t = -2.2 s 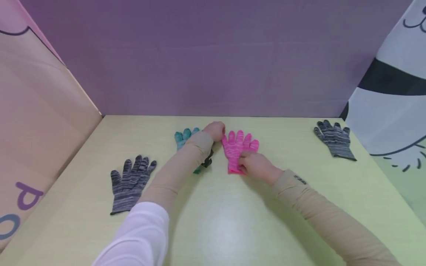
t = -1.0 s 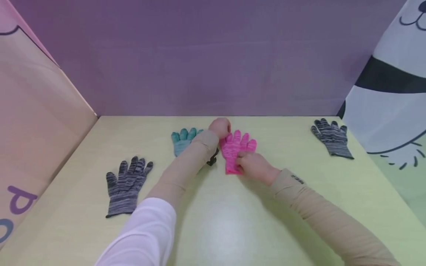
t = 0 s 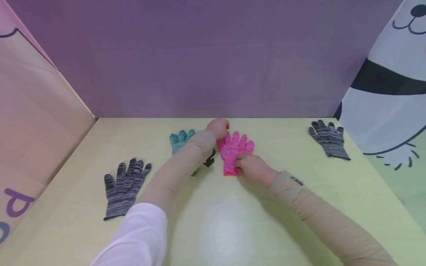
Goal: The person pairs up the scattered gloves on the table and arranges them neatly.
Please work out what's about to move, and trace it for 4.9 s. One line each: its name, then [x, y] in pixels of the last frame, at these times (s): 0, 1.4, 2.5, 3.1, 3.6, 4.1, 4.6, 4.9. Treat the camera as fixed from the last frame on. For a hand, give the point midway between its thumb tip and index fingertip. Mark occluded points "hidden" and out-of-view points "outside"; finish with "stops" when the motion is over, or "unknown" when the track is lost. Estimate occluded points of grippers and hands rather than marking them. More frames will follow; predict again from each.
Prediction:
left hand: [229, 131] [232, 166] stops
right hand: [238, 169] [248, 141] [246, 139] [248, 140] [245, 137] [252, 138] [252, 145] [250, 146]

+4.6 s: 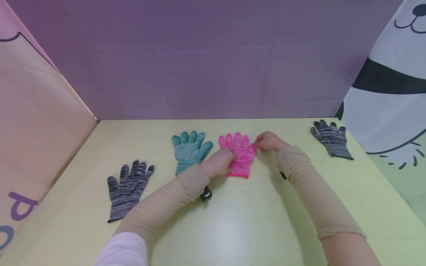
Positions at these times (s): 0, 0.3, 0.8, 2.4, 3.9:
right hand: [255, 146] [252, 146] [256, 146] [247, 164] [245, 163]

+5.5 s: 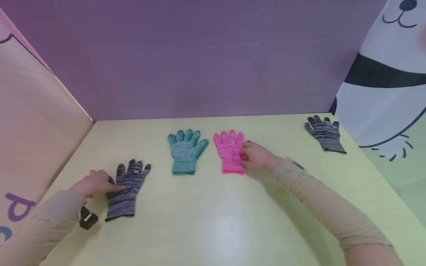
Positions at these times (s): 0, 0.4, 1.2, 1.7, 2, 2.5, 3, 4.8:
gray striped glove: hidden [126, 190] [125, 191] [124, 190] [124, 189] [125, 183] [148, 167] [204, 197]

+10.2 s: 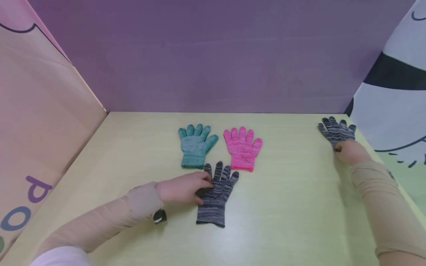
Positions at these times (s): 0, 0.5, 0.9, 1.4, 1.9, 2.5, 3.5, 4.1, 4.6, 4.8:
gray striped glove: [339, 134] [340, 135] [340, 135] [340, 136] [337, 134] [334, 128] [293, 148] [278, 167] [276, 177] [275, 180]

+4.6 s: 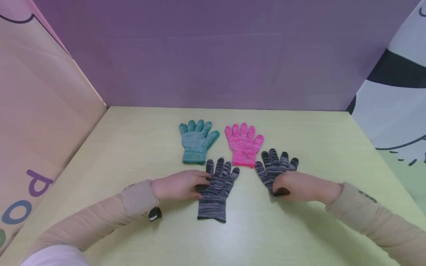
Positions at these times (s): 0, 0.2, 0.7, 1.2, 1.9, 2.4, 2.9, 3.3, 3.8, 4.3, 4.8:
gray striped glove: [277, 174] [276, 177] [272, 183] [271, 184] [272, 188] stops
right hand: [278, 198] [278, 203] [270, 209] [266, 213] [268, 213] [269, 207] [274, 198] [285, 180] [291, 176] [289, 179] [288, 182]

